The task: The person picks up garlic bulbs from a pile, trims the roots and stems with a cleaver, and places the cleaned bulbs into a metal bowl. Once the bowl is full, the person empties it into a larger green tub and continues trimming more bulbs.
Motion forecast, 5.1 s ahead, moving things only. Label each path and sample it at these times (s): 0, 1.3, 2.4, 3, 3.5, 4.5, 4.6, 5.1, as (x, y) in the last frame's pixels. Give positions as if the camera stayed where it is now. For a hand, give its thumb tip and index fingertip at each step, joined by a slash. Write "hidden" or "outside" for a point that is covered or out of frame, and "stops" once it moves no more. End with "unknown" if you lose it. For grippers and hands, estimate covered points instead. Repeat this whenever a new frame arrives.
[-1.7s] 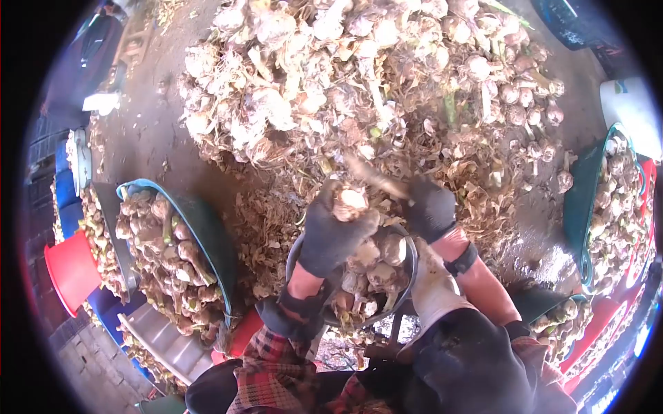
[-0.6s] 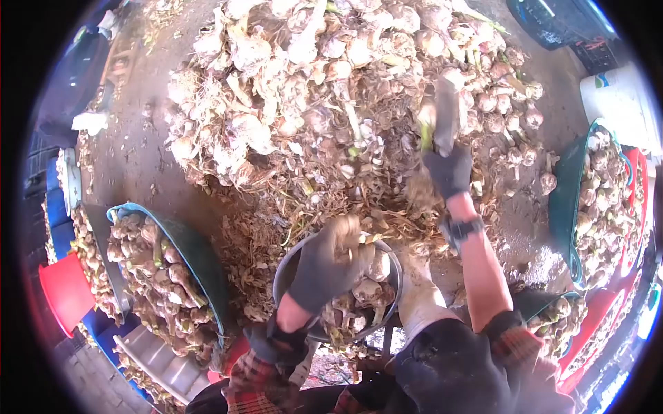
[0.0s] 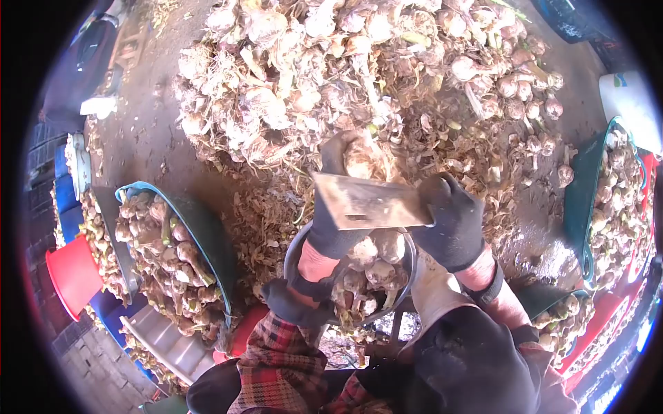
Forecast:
steel cleaver: (371, 203) (446, 147) (476, 98) (433, 156) (371, 222) (373, 224) (389, 181) (396, 173)
garlic bulb with long green stem: (365, 160) (310, 159) (359, 294) stops
garlic bulb with bushy roots: hidden hidden (484, 94) (371, 183) (380, 190) (369, 208) (384, 235) (346, 194)
left hand: (377, 202)/(352, 163) (316, 172)/(313, 149) (369, 309)/(379, 292) (397, 198)/(367, 154) (383, 239)/(378, 197) (385, 248)/(375, 199) (398, 260)/(387, 204) (354, 204)/(354, 176)
right hand: (419, 215)/(425, 194) (435, 183)/(438, 183) (479, 113)/(494, 110) (416, 202)/(430, 193) (411, 231)/(417, 209) (401, 221)/(406, 204) (415, 204)/(421, 193) (395, 199)/(402, 197)

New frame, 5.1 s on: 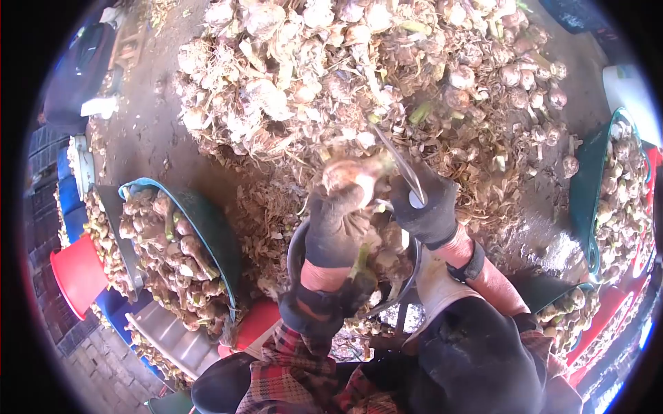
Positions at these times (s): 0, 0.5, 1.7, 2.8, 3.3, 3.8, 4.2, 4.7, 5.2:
steel cleaver: (398, 160) (457, 82) (390, 163) (468, 79) (367, 195) (398, 161) (398, 152) (374, 73) (391, 172)
garlic bulb with bushy roots: (347, 181) (357, 249) hidden hidden hidden hidden hidden hidden hidden
brownish garlic bulb: (456, 98) (460, 96) (383, 218) hidden hidden hidden hidden hidden hidden
pinkish garlic bulb: (462, 77) (462, 77) (462, 77) (448, 96) (369, 166) (387, 220) (335, 170) (353, 239) hidden
left hand: (355, 191)/(355, 163) (362, 266)/(355, 233) (400, 227)/(384, 191) (400, 222)/(381, 180) (391, 196)/(366, 151) (411, 236)/(403, 200) (355, 176)/(335, 149) (365, 279)/(366, 253) (360, 150)/(358, 137)
right hand: (398, 186)/(405, 185) (468, 111)/(477, 109) (420, 188)/(424, 181) (450, 109)/(462, 109) (407, 208)/(416, 192) (421, 185)/(427, 177) (398, 182)/(406, 184) (370, 90)/(387, 91) (384, 204)/(386, 188)

